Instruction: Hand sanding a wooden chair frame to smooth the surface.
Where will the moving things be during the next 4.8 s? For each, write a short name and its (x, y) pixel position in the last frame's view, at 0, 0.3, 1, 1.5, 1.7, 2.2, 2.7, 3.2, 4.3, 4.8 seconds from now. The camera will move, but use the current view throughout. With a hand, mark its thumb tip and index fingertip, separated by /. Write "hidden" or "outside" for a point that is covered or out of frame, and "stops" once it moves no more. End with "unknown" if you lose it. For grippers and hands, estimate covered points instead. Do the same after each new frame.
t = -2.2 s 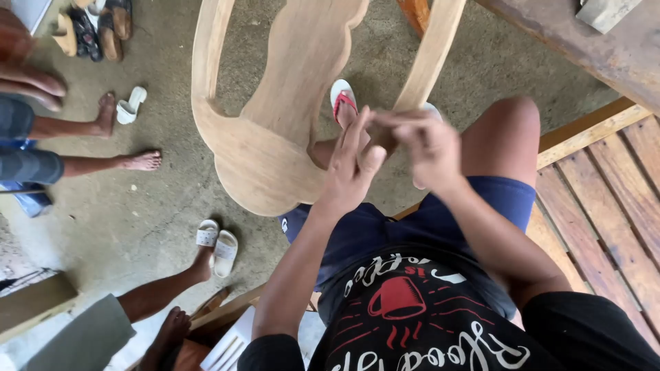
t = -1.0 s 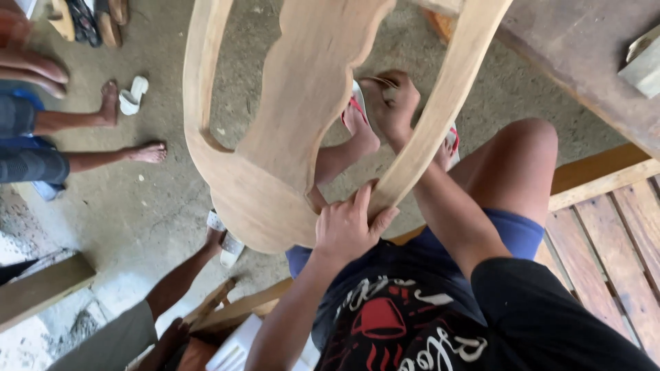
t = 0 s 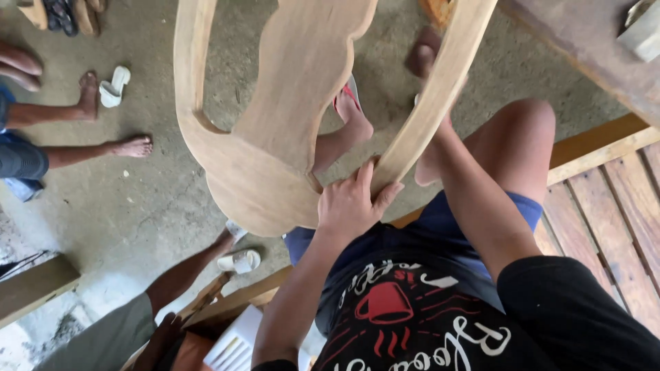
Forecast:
unfinished wooden chair: (303, 60) (303, 60) (304, 51) (306, 55) (309, 60) (306, 51) (300, 59) (298, 73) stops
reddish-brown sandpaper piece: (421, 54) (376, 15) (375, 8) (371, 6) (369, 33) (511, 37) (420, 16) (416, 3) hidden hidden
left hand: (398, 187)/(374, 159) (398, 188)/(373, 160) (397, 187)/(372, 162) (397, 187)/(373, 161) (399, 186)/(373, 161) (402, 186)/(374, 166) (401, 190)/(369, 178) (397, 195)/(366, 162) (399, 193)/(369, 180) (401, 192)/(371, 174)
right hand: (419, 45)/(429, 70) (378, 28)/(387, 7) (398, 37)/(380, 7) (387, 11)/outside (397, 43)/(372, 21) (521, 43)/(483, 47) outside/(412, 29) outside unknown

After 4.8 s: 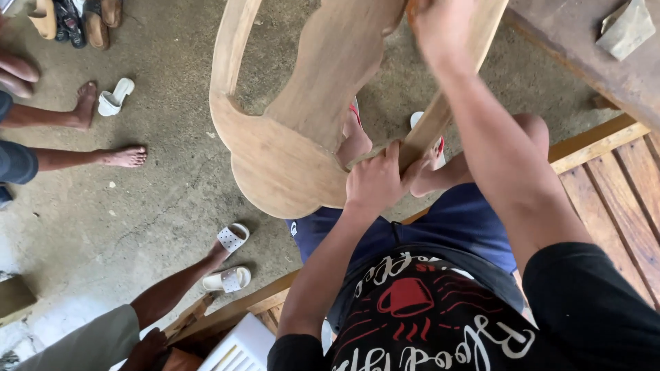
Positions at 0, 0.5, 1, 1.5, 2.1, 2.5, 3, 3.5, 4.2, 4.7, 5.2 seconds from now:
reddish-brown sandpaper piece: hidden (367, 96) (370, 61) (360, 62) (343, 60) (333, 87) (321, 119) hidden hidden (386, 14) (386, 13)
left hand: (425, 164)/(395, 151) (419, 166)/(391, 159) (386, 187)/(369, 164) (349, 190)/(361, 173) (354, 195)/(367, 175) (351, 199)/(367, 175) (352, 200)/(366, 174) (354, 200)/(367, 175) (354, 201)/(367, 173) (352, 201)/(366, 175) (355, 206)/(340, 186)
right hand: (433, 1)/outside (390, 99)/(363, 93) (373, 84)/(371, 76) (351, 110)/(349, 81) (366, 82)/(335, 65) (392, 44)/(370, 31) (351, 94)/(316, 67) unknown

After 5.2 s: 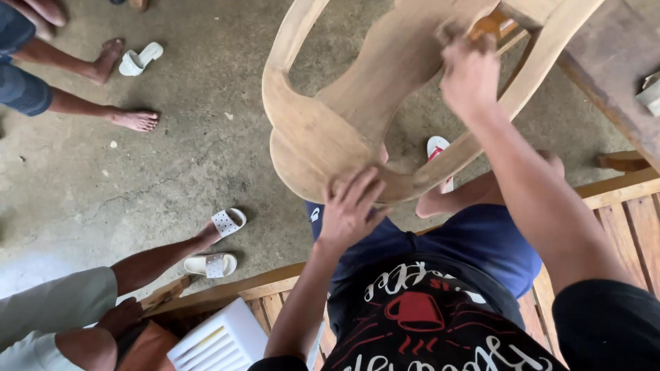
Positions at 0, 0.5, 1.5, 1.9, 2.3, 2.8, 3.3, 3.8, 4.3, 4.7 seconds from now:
unfinished wooden chair: (400, 49) (393, 65) (395, 74) (393, 71) (390, 70) (393, 62) (395, 68) (388, 67) stops
reddish-brown sandpaper piece: (450, 36) (418, 80) (303, 148) (322, 160) (321, 149) (314, 130) (285, 106) (311, 130) (337, 141) (273, 99)
left hand: (388, 206)/(379, 183) (305, 183)/(271, 175) (333, 164)/(329, 139) (331, 176)/(334, 148) (338, 161)/(339, 133) (317, 129)/(323, 104) (303, 131)/(311, 103) (337, 148)/(339, 126) (332, 139)/(339, 113) (291, 109)/(290, 85)
right hand: (457, 60)/(452, 34) (429, 106)/(412, 86) (398, 203)/(399, 165) (401, 209)/(401, 175) (397, 207)/(398, 176) (398, 208)/(398, 175) (404, 207)/(402, 175) (404, 202)/(403, 171) (396, 207)/(396, 172) (399, 207)/(399, 176)

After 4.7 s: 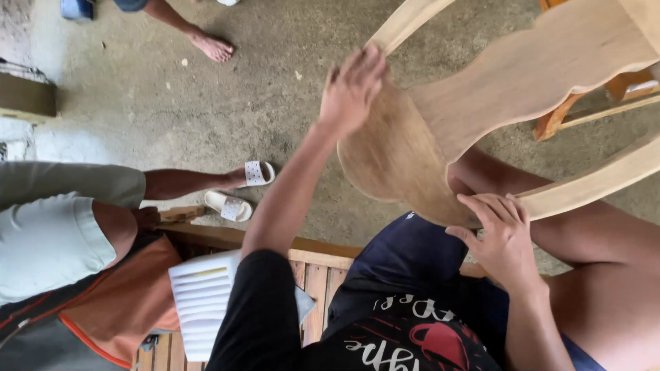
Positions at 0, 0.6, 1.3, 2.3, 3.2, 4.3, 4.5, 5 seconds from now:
unfinished wooden chair: (510, 78) (509, 76) (524, 75) (518, 91) (514, 90) (511, 96) (514, 90) (515, 91)
reddish-brown sandpaper piece: (367, 70) (403, 160) (364, 121) (464, 221) (404, 126) (379, 90) (416, 182) (390, 154)
left hand: (381, 87)/(391, 62) (411, 178)/(412, 137) (391, 174)/(380, 125) (464, 244)/(475, 218) (414, 156)/(421, 129) (391, 128)/(402, 104) (415, 190)/(426, 160) (408, 208)/(399, 143)
right hand: (448, 229)/(462, 199) (448, 233)/(462, 197) (448, 229)/(463, 199) (493, 228)/(509, 184) (500, 228)/(516, 188) stops

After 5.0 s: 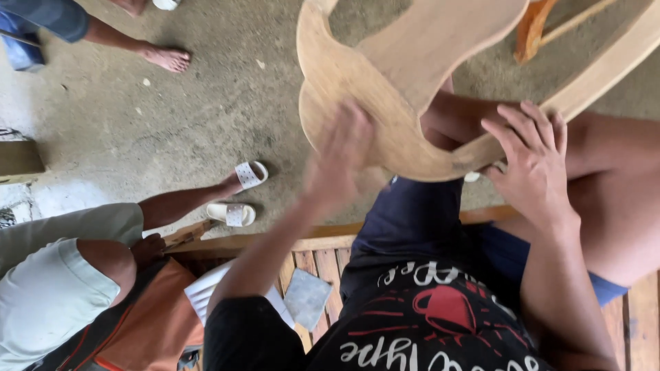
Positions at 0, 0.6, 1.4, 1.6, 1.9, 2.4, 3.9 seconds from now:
unfinished wooden chair: (464, 19) (473, 1) (458, 7) (453, 1) (459, 1) outside outside
reddish-brown sandpaper piece: (353, 124) (403, 156) (426, 87) (436, 73) (421, 106) (404, 129) (492, 18)
left hand: (388, 173)/(358, 110) (390, 185)/(383, 155) (327, 120)/(293, 110) (325, 120)/(294, 110) (327, 120)/(294, 110) (327, 120)/(294, 110) (329, 99)/(300, 84)
right hand: (489, 163)/(489, 123) (428, 144)/(407, 132) (425, 112)/(413, 92) (452, 89)/(428, 74) (433, 108)/(420, 90) (418, 122)/(406, 109) (509, 34)/(479, 1)

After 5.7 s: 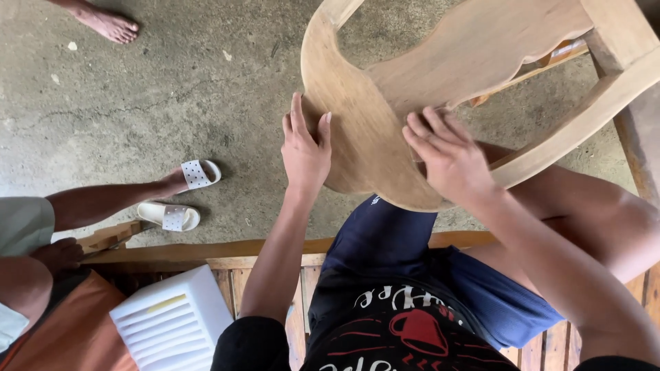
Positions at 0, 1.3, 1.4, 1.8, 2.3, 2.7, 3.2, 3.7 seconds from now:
unfinished wooden chair: (476, 49) (476, 41) (477, 40) (489, 45) (494, 49) (499, 42) (515, 47) (494, 19)
reddish-brown sandpaper piece: (428, 129) outside outside (446, 83) (494, 165) (568, 148) (657, 150) outside
left hand: (329, 116)/(297, 94) (328, 117)/(298, 93) (328, 117)/(299, 93) (334, 116)/(311, 90) (483, 200)/(483, 165) (451, 197)/(459, 161) (466, 200)/(458, 174) (433, 169)/(430, 142)
right hand: (484, 108)/(446, 95) (527, 3)/outside (490, 7)/outside (469, 57)/(484, 29) (503, 169)/(496, 152) (550, 169)/(553, 156) outside outside

